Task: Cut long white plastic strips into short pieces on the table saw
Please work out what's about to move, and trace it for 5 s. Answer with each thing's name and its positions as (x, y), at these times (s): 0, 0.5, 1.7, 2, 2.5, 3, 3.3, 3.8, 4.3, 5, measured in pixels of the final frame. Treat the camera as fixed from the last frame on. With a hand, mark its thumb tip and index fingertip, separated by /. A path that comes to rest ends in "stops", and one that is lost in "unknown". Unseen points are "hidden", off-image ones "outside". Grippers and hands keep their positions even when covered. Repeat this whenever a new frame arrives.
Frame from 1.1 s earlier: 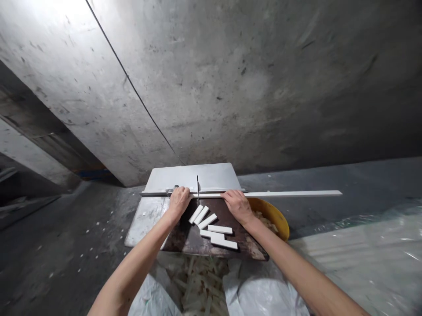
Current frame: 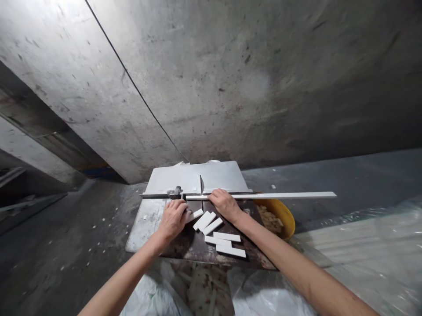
long white plastic strip: (261, 196) (257, 195) (247, 197) (242, 196) (239, 187) (258, 197) (232, 197) (230, 196) (228, 192) (219, 197)
left hand: (188, 211)/(188, 210) (194, 197)/(190, 194) (190, 214)/(194, 213) (185, 204)/(185, 199) (193, 190)/(191, 189) (195, 212)/(196, 212) (181, 212)/(184, 210) (192, 198)/(189, 193) (192, 193)/(191, 195) (189, 210)/(193, 209)
right hand: (213, 197)/(212, 201) (215, 199)/(213, 200) (213, 197)/(212, 201) (208, 197)/(206, 201) (231, 191)/(227, 192) (238, 201)/(233, 201) (214, 198)/(211, 202) (215, 199)/(212, 200) (229, 194)/(225, 195) (211, 198)/(209, 201)

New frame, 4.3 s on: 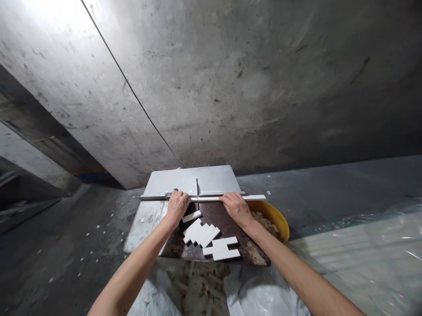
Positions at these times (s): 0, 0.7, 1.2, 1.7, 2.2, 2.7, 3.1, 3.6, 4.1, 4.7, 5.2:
long white plastic strip: (223, 198) (214, 203) (214, 203) (210, 197) (219, 202) (202, 203) (197, 202) (200, 202) (200, 194) (207, 204) (191, 204)
left hand: (188, 199)/(187, 201) (185, 216)/(189, 215) (190, 204)/(186, 201) (189, 198)/(187, 200) (187, 209)/(190, 204) (176, 203)/(181, 194) (185, 204)/(182, 195) (187, 201)/(182, 197) (187, 195)/(184, 194) (184, 211)/(186, 206) (183, 214)/(185, 209)
right hand: (223, 200)/(220, 201) (206, 204)/(204, 206) (207, 205)/(204, 206) (222, 199)/(219, 200) (223, 204)/(219, 205) (209, 204)/(207, 206) (202, 203)/(200, 206) (214, 203)/(212, 204) (213, 195)/(211, 197) (216, 204)/(213, 207) (198, 206)/(195, 207)

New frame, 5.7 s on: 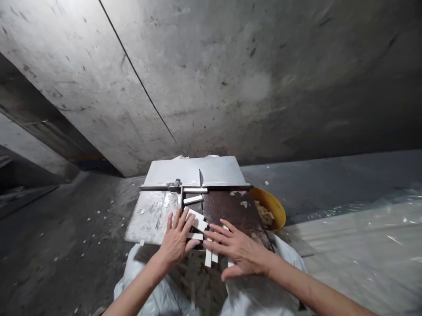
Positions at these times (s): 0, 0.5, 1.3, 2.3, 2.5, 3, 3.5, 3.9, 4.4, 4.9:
long white plastic strip: (195, 190) (197, 189) (200, 189) (223, 189) hidden hidden hidden hidden hidden hidden
bunch of short white plastic pieces: (216, 252) (227, 228) (234, 228) (234, 228) (234, 228) (236, 230) (235, 238) (238, 242) stops
bunch of short white plastic pieces: (197, 220) (205, 219) (205, 219) (205, 219) (205, 219) (205, 219) (205, 219) (205, 219) (207, 219) (197, 199)
short white plastic piece: (193, 236) (203, 228) (203, 228) (203, 228) (203, 228) (203, 228) (205, 232) (222, 227) hidden hidden
left hand: (196, 239)/(194, 216) (196, 202)/(192, 186) (194, 189)/(193, 179) (194, 190)/(191, 188) (197, 196)/(193, 193) (208, 248)/(202, 231) (199, 236)/(200, 235) (215, 233)/(218, 232) (204, 229)/(202, 216) (191, 206)/(193, 195)
right hand: (225, 283)/(206, 245) (224, 207)/(219, 195) (213, 198)/(207, 184) (228, 191)/(226, 187) (258, 208)/(257, 188) (245, 241)/(244, 208) (240, 252)/(234, 216) (244, 257)/(239, 219) (243, 261)/(232, 224) (244, 259)/(231, 224)

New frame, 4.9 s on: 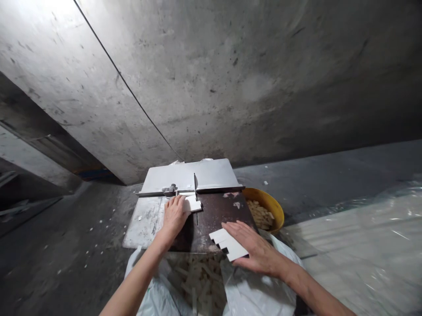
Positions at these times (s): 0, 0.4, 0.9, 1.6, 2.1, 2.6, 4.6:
bunch of short white plastic pieces: (228, 243) (229, 243) (227, 243) (223, 239) (221, 236) (218, 235) hidden
short white plastic piece: hidden hidden outside outside outside (188, 288) hidden
left hand: (185, 211)/(187, 199) (189, 211)/(186, 197) (193, 220)/(186, 200) outside outside (192, 287)/(196, 282) outside
right hand: (236, 260)/(222, 225) (235, 260)/(223, 225) (232, 258)/(222, 224) (226, 255)/(219, 222) (223, 250)/(218, 219) (221, 249)/(215, 218) outside

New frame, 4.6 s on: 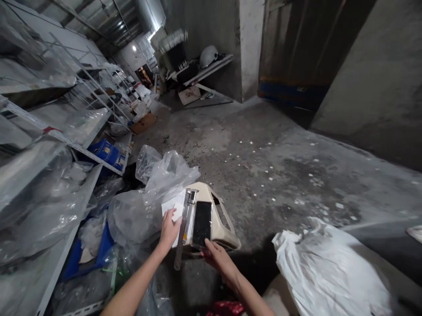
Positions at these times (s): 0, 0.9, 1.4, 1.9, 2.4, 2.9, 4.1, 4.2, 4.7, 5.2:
smartphone in clear plastic sleeve: (202, 224) outside hidden hidden hidden hidden hidden hidden hidden hidden
left hand: (180, 218)/(177, 211) (247, 258)/(292, 288) (285, 297)/outside (289, 298)/outside (284, 294)/outside (287, 297)/outside (294, 309)/outside (293, 307)/outside (282, 295)/outside (286, 301)/outside
right hand: (206, 239)/(203, 247) outside outside outside outside outside outside outside outside outside

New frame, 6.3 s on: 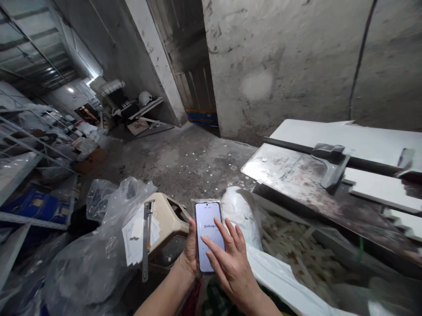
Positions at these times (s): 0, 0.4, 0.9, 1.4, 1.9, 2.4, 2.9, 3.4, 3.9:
smartphone in clear plastic sleeve: (210, 236) (204, 232) stops
left hand: (191, 219)/(222, 222) (184, 214)/(217, 222) (186, 215)/(218, 218) (183, 213)/(217, 223) (183, 213)/(216, 220) (183, 214)/(213, 218) (183, 214)/(213, 217) (185, 213)/(213, 218) (185, 214)/(215, 220)
right hand: (213, 250)/(203, 237) (227, 253)/(216, 247) (212, 254)/(200, 241) (224, 249)/(214, 237) (215, 262)/(203, 252) (216, 260)/(204, 250) (225, 255)/(213, 247) (227, 250)/(216, 237) (223, 250)/(212, 238)

